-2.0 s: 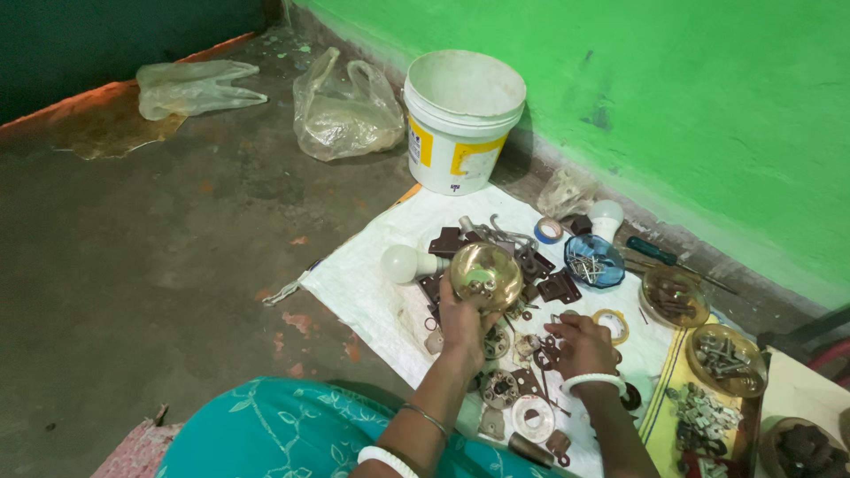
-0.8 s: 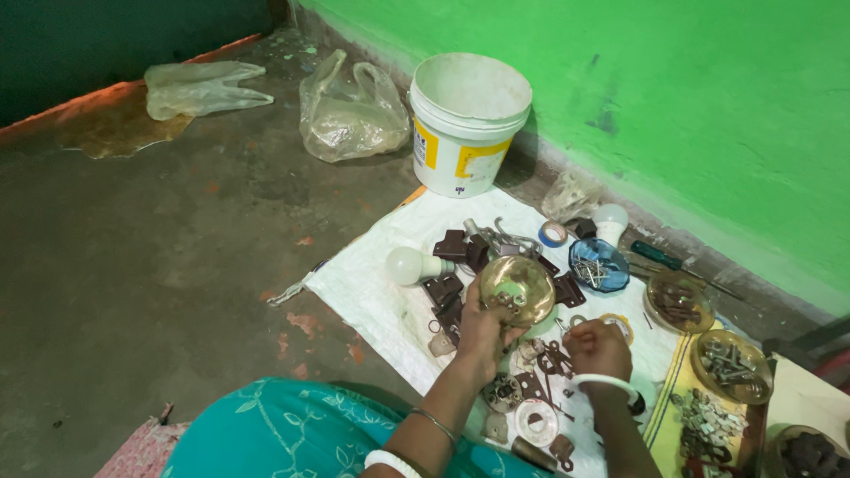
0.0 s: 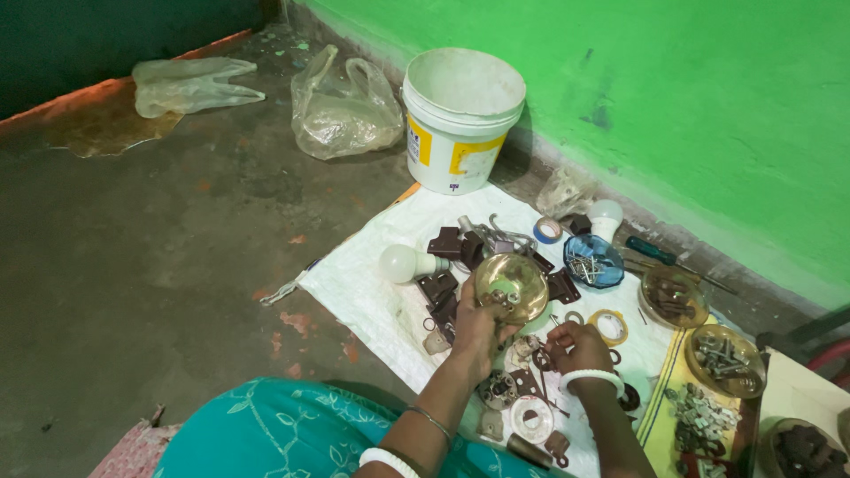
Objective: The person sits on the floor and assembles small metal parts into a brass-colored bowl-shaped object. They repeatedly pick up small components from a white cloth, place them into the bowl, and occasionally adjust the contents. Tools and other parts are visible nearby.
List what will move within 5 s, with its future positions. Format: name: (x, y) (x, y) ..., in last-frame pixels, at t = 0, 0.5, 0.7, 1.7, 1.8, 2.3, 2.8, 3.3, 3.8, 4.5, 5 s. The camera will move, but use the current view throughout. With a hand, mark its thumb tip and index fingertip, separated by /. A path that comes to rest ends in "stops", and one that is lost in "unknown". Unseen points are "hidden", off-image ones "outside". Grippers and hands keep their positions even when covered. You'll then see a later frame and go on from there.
translucent amber bowl: (510, 288) (515, 292) (517, 292) (524, 299) (531, 302) (563, 308) (757, 357) (806, 396) (806, 404) (796, 389) (643, 339)
handful of small metal nuts: hidden hidden hidden (610, 334) (617, 331) (708, 329) outside outside outside stops
left hand: (505, 312)/(486, 271) (508, 315)/(491, 274) (510, 315)/(493, 273) (517, 321)/(502, 277) (521, 324)/(507, 278) (549, 331)/(540, 284) (740, 379)/(710, 322) (786, 413)/(759, 355) (787, 419)/(767, 368) (775, 406)/(752, 345) (637, 361)/(605, 315)
right hand: (550, 346)/(554, 339) (582, 336)/(581, 327) (561, 351)/(565, 335) (611, 329)/(605, 313) (617, 321)/(611, 308) (711, 305)/(688, 290) outside outside outside outside (826, 336)/(781, 326)

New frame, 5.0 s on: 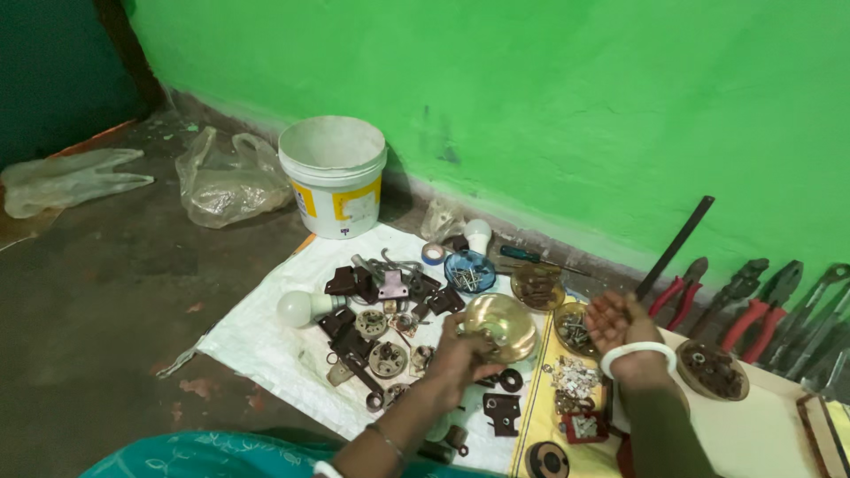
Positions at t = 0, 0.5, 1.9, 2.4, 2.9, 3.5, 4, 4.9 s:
translucent amber bowl: (498, 328) (456, 319) (435, 311) (484, 325) (611, 324) (603, 317) (605, 312) (469, 302)
left hand: (492, 346)/(472, 316) (445, 340)/(431, 310) (425, 332)/(411, 306) (472, 334)/(463, 309) (539, 315)/(537, 311) (553, 311)/(563, 313) (559, 308)/(571, 312) (456, 317)/(449, 293)
right hand: (631, 296)/(607, 296) (531, 314)/(521, 312) (498, 327)/(495, 322) (497, 339)/(498, 327) (617, 333)/(642, 335) (612, 338)/(641, 319) (626, 335)/(648, 313) (516, 292)/(497, 305)

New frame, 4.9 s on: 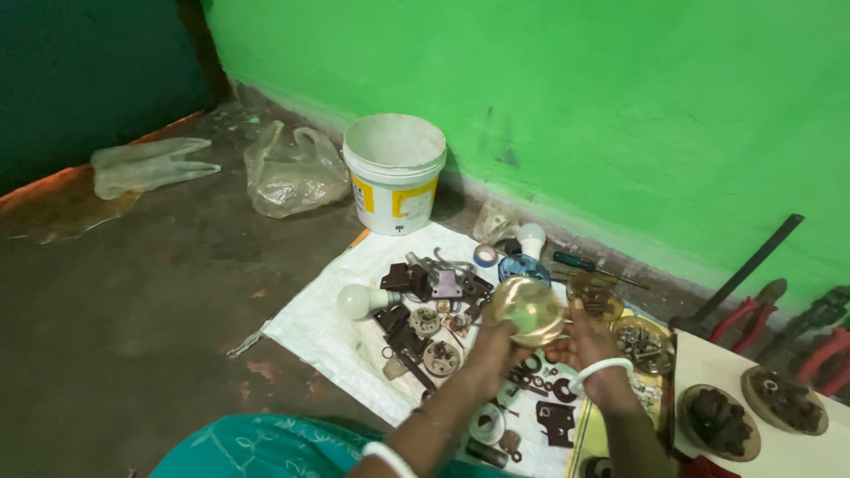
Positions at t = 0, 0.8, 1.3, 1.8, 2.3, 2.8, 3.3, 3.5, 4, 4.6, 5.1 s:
translucent amber bowl: (527, 311) (442, 307) (455, 316) (462, 319) (470, 323) (469, 326) (468, 325) (470, 325) (479, 328) (490, 328) (494, 331)
long thin bolt: hidden (507, 372) (507, 372) (507, 372) (507, 372) (503, 373) (499, 370) (510, 363) (531, 315) (503, 323) (495, 329)
left hand: (516, 325)/(507, 299) (437, 319)/(419, 315) (448, 327)/(433, 322) (453, 330)/(438, 324) (458, 335)/(448, 326) (458, 337)/(448, 327) (457, 336)/(448, 328) (458, 336)/(448, 328) (467, 338)/(458, 326) (481, 340)/(471, 325) (488, 344)/(475, 326)
right hand: (578, 305)/(555, 316) (570, 355)/(563, 343) (570, 387)/(569, 382) (551, 381)/(549, 380) (514, 376)/(518, 367) (511, 382)/(514, 375) (505, 389)/(517, 389) (512, 382)/(520, 375) (528, 328)/(526, 327) (504, 330)/(502, 326) (500, 337)/(502, 328)

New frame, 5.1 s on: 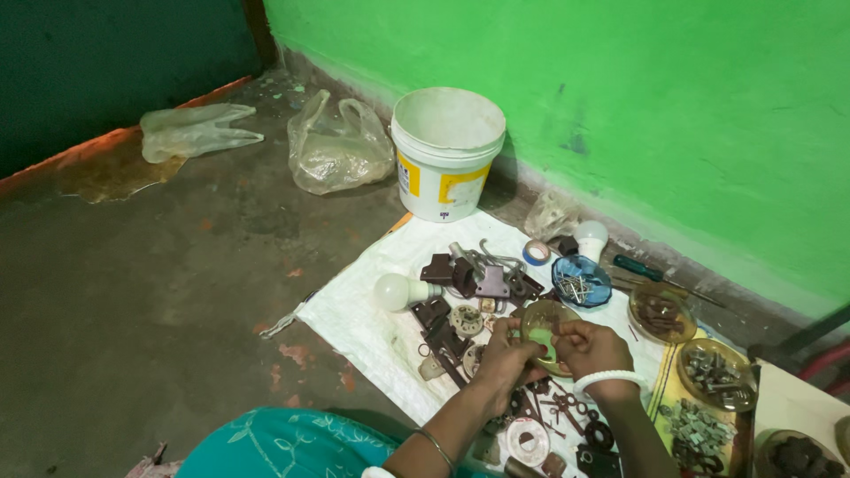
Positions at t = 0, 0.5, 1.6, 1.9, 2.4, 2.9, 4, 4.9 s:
translucent amber bowl: (549, 336) (547, 338) (504, 308) (506, 310) (508, 310) (519, 315) (526, 320) (521, 323)
long thin bolt: (549, 332) (547, 334) (500, 309) (502, 308) (503, 309) (515, 318) hidden hidden
left hand: (542, 349)/(526, 327) (540, 351)/(527, 326) (496, 324)/(482, 306) (497, 327)/(482, 308) (499, 327)/(487, 309) (508, 332)/(494, 310) (514, 336)/(500, 315) (510, 336)/(498, 316)
right hand: (554, 342)/(557, 332) (562, 349)/(560, 332) (573, 368)/(569, 362) (534, 392)/(545, 376) (571, 366)/(573, 366) (582, 342)/(585, 339) (576, 357)/(577, 351) (585, 342)/(589, 345)

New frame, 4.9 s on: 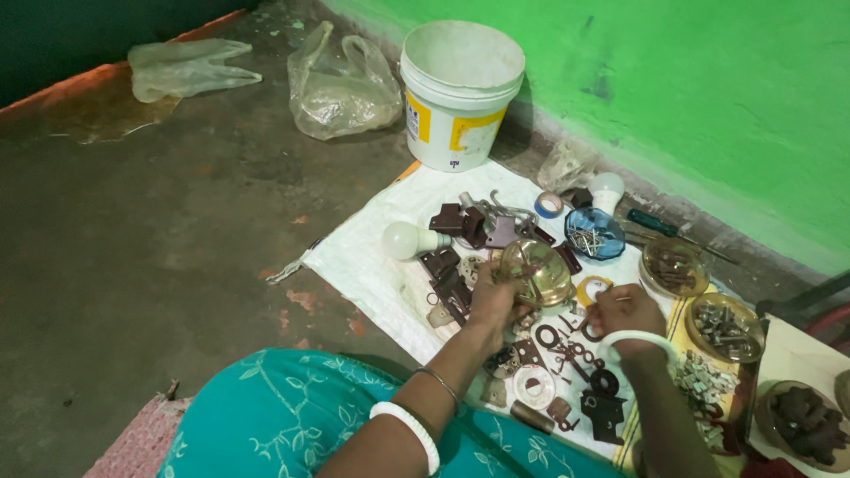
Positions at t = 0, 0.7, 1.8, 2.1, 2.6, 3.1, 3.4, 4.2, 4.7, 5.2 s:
translucent amber bowl: (534, 272) (552, 287) (540, 276) (541, 277) (543, 277) (546, 276) (545, 278) (555, 281) (556, 281) (548, 273)
short rusty bolt: hidden hidden hidden hidden (608, 316) (600, 300) (613, 292) (671, 275) (668, 270) hidden
left hand: (522, 285)/(510, 265) (536, 298)/(530, 280) (524, 287)/(517, 267) (525, 291)/(516, 269) (527, 289)/(520, 270) (530, 290)/(523, 271) (529, 289)/(524, 273) (537, 292)/(533, 275) (541, 291)/(534, 272) (535, 285)/(525, 267)
right hand: (598, 292)/(602, 296) (585, 278)/(584, 266) (579, 347)/(586, 343) (590, 328)/(590, 319) (593, 315)/(603, 320) (613, 305)/(607, 306) (622, 300)/(608, 301) (690, 284)/(694, 276) (677, 276)/(678, 266) (659, 310)/(660, 299)

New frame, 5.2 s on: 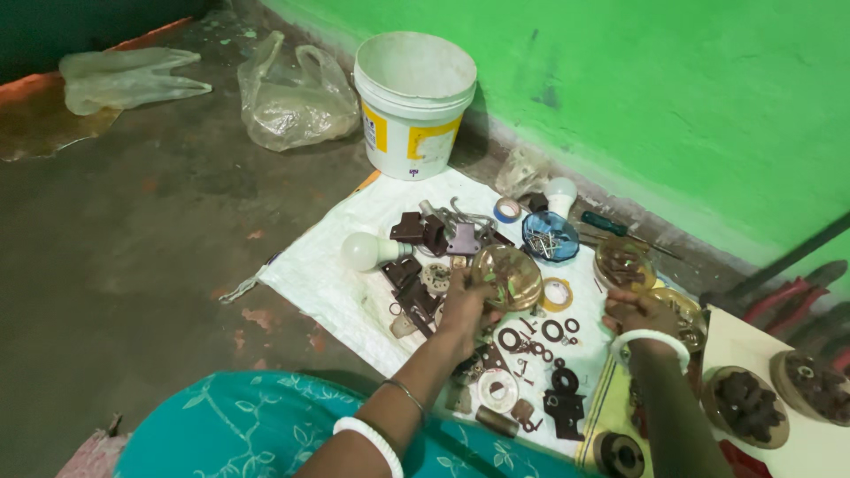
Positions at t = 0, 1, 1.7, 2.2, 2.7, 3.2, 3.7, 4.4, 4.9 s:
translucent amber bowl: (506, 278) (495, 268) (472, 258) (477, 260) (481, 261) (487, 265) (484, 263) (488, 268) (479, 263)
left hand: (493, 290)/(484, 273) (484, 285)/(472, 263) (465, 274)/(450, 254) (470, 277)/(456, 257) (474, 279)/(460, 259) (479, 283)/(465, 260) (476, 280)/(463, 259) (478, 288)/(467, 256) (469, 284)/(454, 257)
right hand: (610, 307)/(611, 296) (551, 358)/(561, 354) (536, 352)/(540, 339) (528, 359)/(527, 347) (535, 345)/(537, 341) (560, 322)/(560, 319) (559, 340)/(564, 319) (550, 339)/(561, 337) (566, 332)/(571, 329)

